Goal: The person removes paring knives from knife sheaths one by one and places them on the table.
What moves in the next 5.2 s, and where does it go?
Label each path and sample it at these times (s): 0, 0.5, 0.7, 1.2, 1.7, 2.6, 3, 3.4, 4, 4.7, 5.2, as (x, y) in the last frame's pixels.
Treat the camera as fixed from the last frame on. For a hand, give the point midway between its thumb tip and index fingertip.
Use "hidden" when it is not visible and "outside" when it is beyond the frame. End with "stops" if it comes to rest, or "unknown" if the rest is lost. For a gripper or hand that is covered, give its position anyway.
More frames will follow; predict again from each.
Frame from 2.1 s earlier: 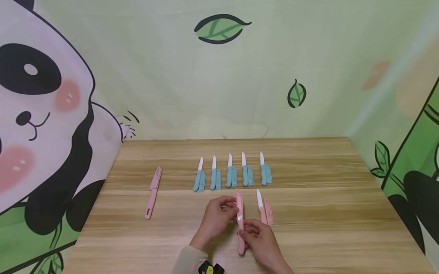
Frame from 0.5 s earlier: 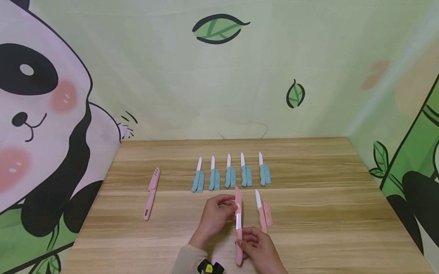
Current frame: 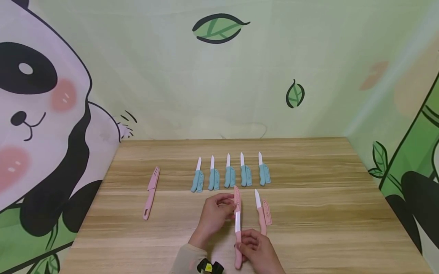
pink knife with white blade: (238, 237) (238, 243) (238, 244) (238, 244) (238, 244) (237, 246) (243, 239) (244, 229) (243, 210) stops
small salmon-pink sheath: (237, 199) (235, 198) (235, 197) (236, 197) (236, 197) (234, 198) (232, 201) (232, 211) (232, 219) stops
left hand: (232, 195) (231, 193) (230, 192) (231, 192) (231, 191) (229, 193) (227, 196) (227, 205) (226, 211) stops
right hand: (232, 232) (233, 238) (233, 240) (232, 240) (231, 240) (233, 242) (237, 235) (238, 224) (239, 209) stops

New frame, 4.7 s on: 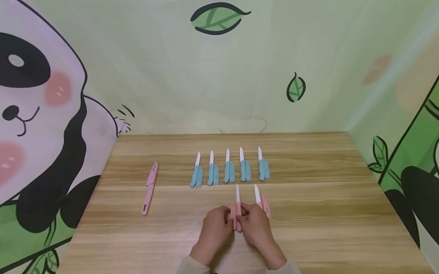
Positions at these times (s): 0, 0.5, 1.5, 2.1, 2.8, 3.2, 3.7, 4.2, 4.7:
left hand: (228, 209) (228, 208) (222, 208) (173, 203) (152, 200) (149, 198) (147, 198) (151, 198) (158, 199)
right hand: (235, 203) (238, 203) (235, 204) (200, 214) (170, 211) (159, 213) (156, 211) (160, 210) (163, 202)

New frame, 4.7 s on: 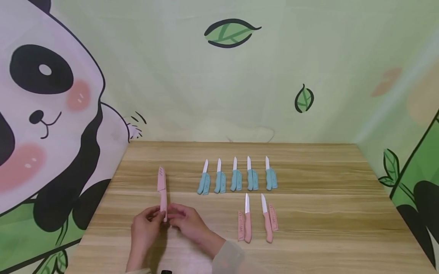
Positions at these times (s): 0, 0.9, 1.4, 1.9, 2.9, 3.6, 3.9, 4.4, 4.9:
pink knife with steel blade: (163, 195) (188, 199) (204, 201) (224, 202) (243, 207) (244, 208) stops
pink slotted sheath: (162, 179) (186, 179) (202, 182) (222, 182) (242, 186) (242, 188) stops
left hand: (165, 203) (189, 212) (203, 212) (221, 212) (239, 217) (234, 203) (235, 191) stops
right hand: (171, 206) (189, 199) (203, 201) (222, 201) (240, 206) (241, 207) stops

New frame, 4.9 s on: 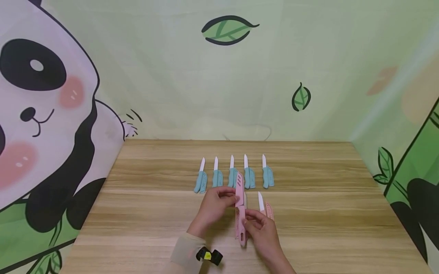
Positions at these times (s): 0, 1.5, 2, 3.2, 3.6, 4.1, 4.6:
pink knife with steel blade: (241, 210) (239, 214) (239, 216) (238, 230) (238, 234) (237, 238) (236, 240)
pink slotted sheath: (239, 190) (237, 189) (238, 188) (237, 187) (237, 187) (233, 183) (232, 181)
left hand: (234, 190) (233, 190) (233, 189) (232, 188) (231, 187) (228, 182) (227, 181)
right hand: (238, 209) (237, 212) (237, 213) (235, 229) (235, 234) (234, 238) (233, 240)

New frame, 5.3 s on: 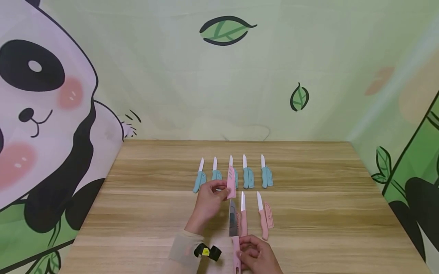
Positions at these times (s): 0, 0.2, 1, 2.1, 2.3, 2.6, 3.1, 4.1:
pink knife with steel blade: (235, 240) (235, 240) (239, 237) (229, 228) (223, 228) (220, 226) (219, 224) (217, 224)
pink slotted sheath: (231, 183) (231, 182) (224, 188) (215, 224) (210, 227) (207, 229) (208, 229) (210, 236)
left hand: (227, 182) (226, 182) (220, 188) (210, 222) (207, 226) (204, 226) (205, 225) (208, 231)
right hand: (233, 240) (233, 240) (235, 236) (227, 225) (221, 225) (217, 222) stops

